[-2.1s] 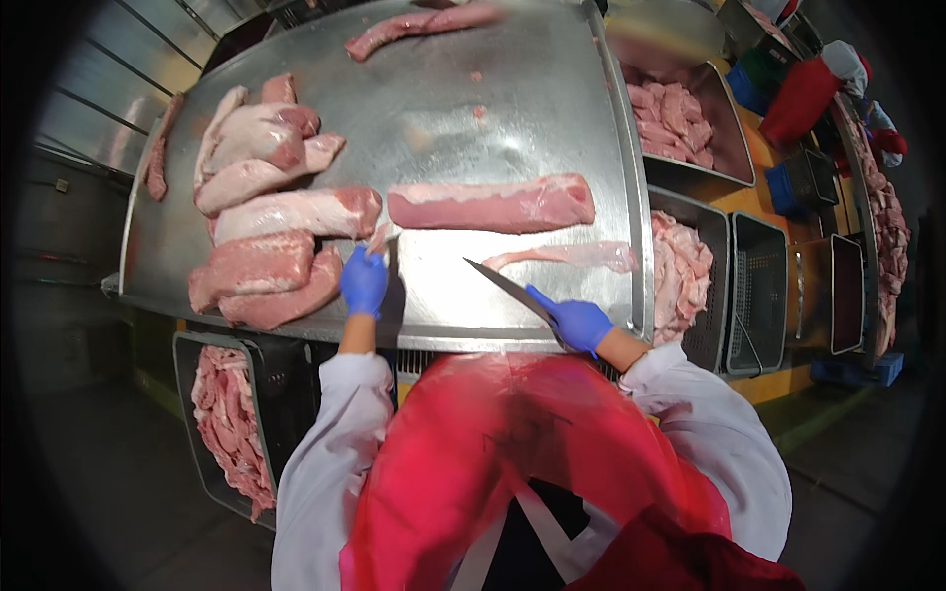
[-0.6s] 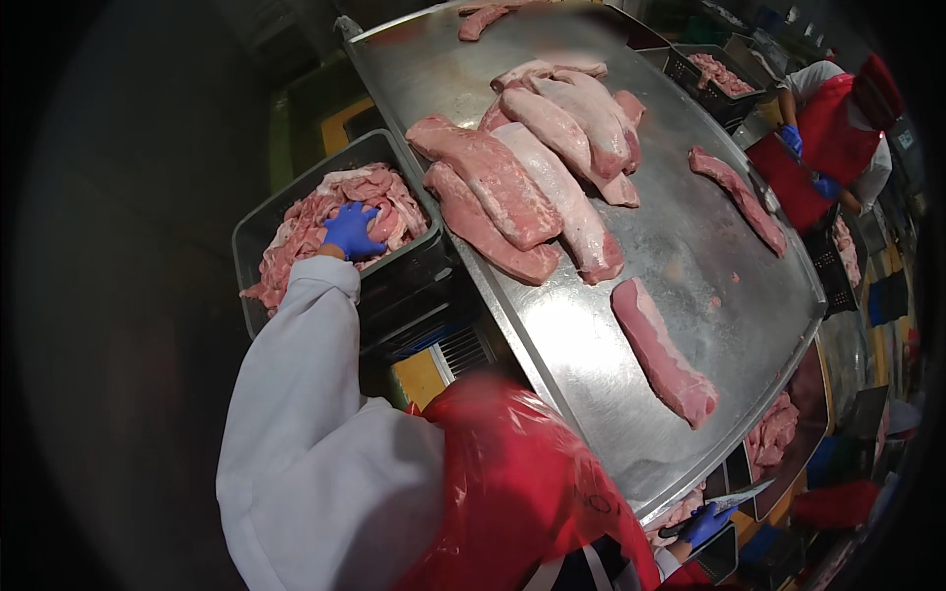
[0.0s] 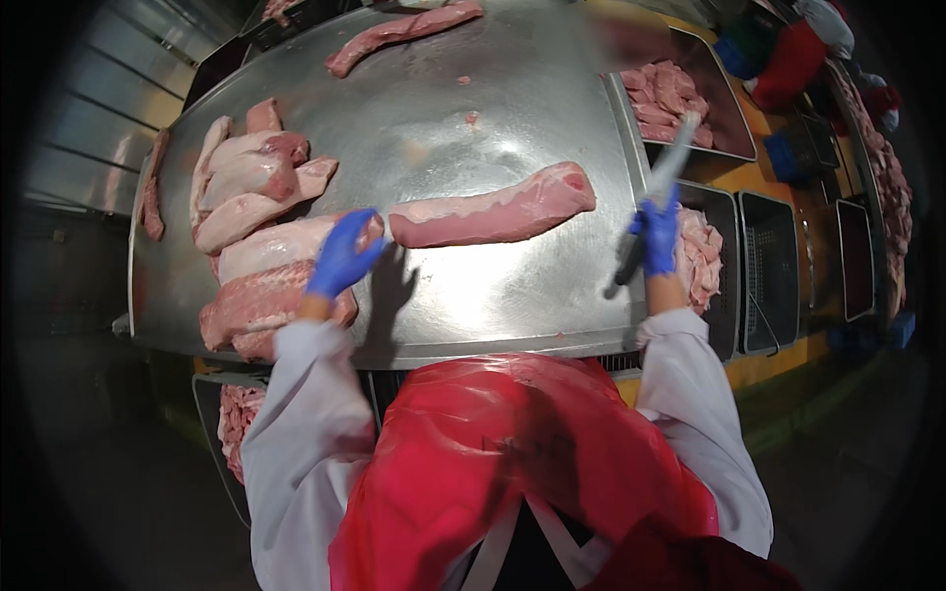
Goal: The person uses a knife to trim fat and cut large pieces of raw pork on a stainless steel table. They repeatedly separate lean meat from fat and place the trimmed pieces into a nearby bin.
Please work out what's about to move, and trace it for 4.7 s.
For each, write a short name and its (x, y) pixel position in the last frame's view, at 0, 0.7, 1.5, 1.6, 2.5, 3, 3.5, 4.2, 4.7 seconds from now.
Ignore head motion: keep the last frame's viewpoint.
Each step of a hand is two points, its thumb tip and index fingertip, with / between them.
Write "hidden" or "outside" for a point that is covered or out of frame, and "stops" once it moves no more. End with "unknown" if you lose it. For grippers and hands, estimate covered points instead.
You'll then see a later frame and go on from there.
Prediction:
large knife with black handle: (655, 199) (615, 215) (566, 226) (562, 204) (629, 250) (645, 254) (652, 249) stops
long lean pork loin: (495, 214) (532, 224) (521, 223) (518, 219) (522, 226) (486, 232) stops
left hand: (373, 245)/(360, 216) (569, 188)/(572, 182) (554, 170)/(556, 172) (554, 166)/(554, 170) (556, 187)/(549, 183) (564, 186)/(558, 186) (565, 205)/(556, 202) (586, 207)/(575, 197) (563, 211)/(560, 206)
right hand: (648, 200)/(669, 183) (607, 225)/(632, 203) (564, 238)/(580, 203) (559, 211)/(577, 183) (623, 268)/(642, 236) (635, 279)/(656, 245) (642, 282)/(665, 248) stops

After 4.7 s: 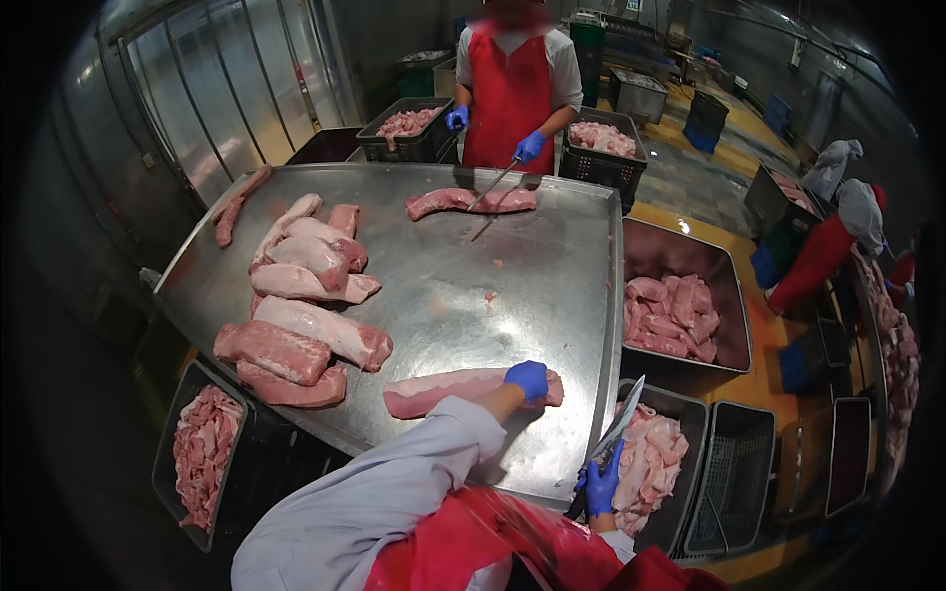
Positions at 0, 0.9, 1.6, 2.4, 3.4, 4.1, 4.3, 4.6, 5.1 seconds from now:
large knife with black handle: (606, 446) (607, 449) (600, 433) (607, 446) (610, 445) (543, 411) (537, 407) (516, 422) (517, 385)
long lean pork loin: (467, 389) (467, 389) (467, 389) (477, 389) (470, 397) (475, 410) (476, 410) (472, 403) (473, 400)
left hand: (540, 393)/(540, 388) (544, 379)/(541, 379) (556, 336)/(557, 306) (480, 416)/(479, 374) (542, 390)/(537, 364) (532, 376)/(524, 380) (541, 374)/(528, 379) (539, 350)/(535, 355) (557, 347)/(554, 353)
right hand: (591, 464)/(621, 442) (591, 465)/(622, 444) (587, 447)/(604, 436) (594, 459)/(609, 446) (593, 461)/(610, 448) (540, 419)/(556, 391) (535, 418)/(551, 388) (516, 419)/(535, 387) (508, 398)/(531, 374)

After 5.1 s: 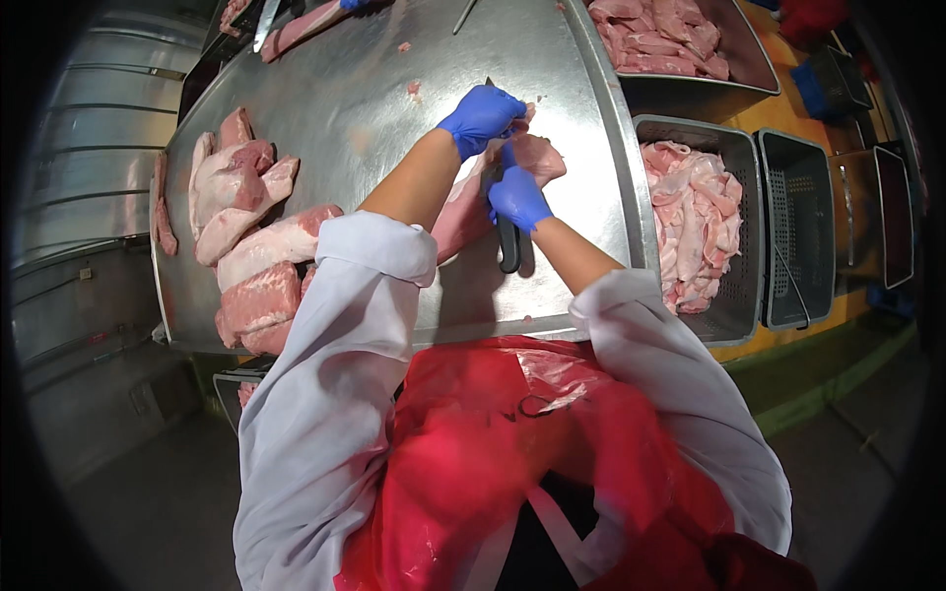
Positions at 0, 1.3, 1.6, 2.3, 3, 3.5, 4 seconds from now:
large knife with black handle: (500, 177) (438, 276) (428, 297) (403, 318) (382, 333) (386, 355) (608, 223)
long lean pork loin: (466, 211) (488, 193) stops
long strip of fatty pork trimming: (510, 130) (379, 222) (318, 273) (187, 342) (203, 416) hidden hidden
left hand: (525, 108)/(526, 117) (410, 113)/(412, 131) (297, 144)/(300, 161) (96, 374)/(89, 355) (129, 488)/(114, 464) unknown
right hand: (495, 200)/(511, 154) (437, 292)/(451, 242) (427, 306)/(432, 259) (404, 319)/(393, 276) (402, 341)/(367, 310) (402, 359)/(362, 337) (598, 227)/(619, 174)

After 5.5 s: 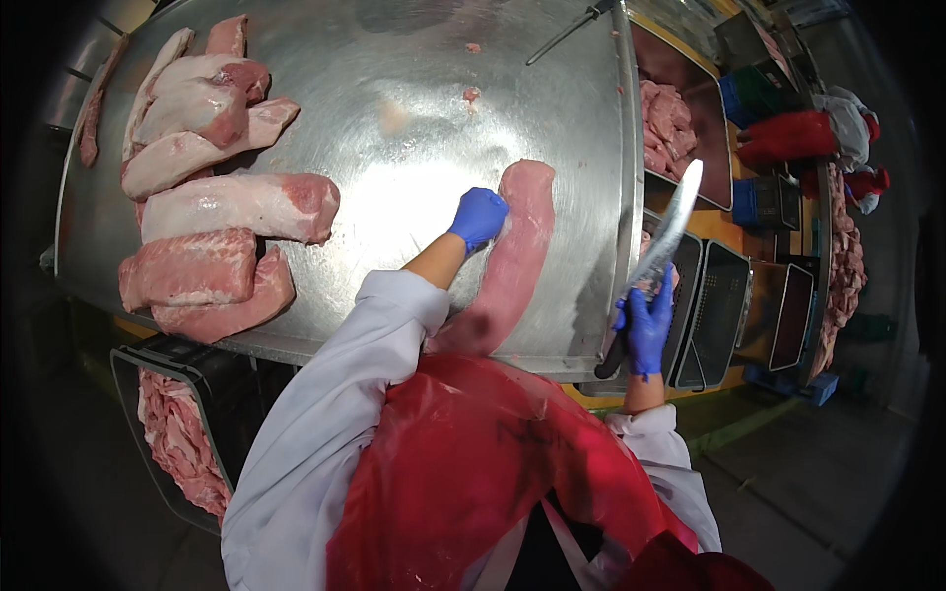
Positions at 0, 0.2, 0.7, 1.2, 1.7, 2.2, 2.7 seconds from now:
large knife with black handle: (650, 273) (594, 244) (519, 203) (542, 258) (554, 284) (518, 285) (506, 368)
narrow strip of pork membrane: hidden hidden hidden hidden (527, 203) (558, 252) (491, 333)
left hand: (502, 203)/(497, 210) (502, 194)/(497, 201) (493, 188)/(491, 194) (505, 181)/(500, 182) (542, 183)/(541, 188) (582, 197)/(584, 202) (519, 262)/(545, 257)
right hand: (634, 290)/(661, 261) (583, 256)/(611, 221) (522, 221)/(532, 177) (549, 266)/(536, 219) (559, 297)/(551, 250) (529, 305)/(528, 263) (518, 382)/(517, 333)

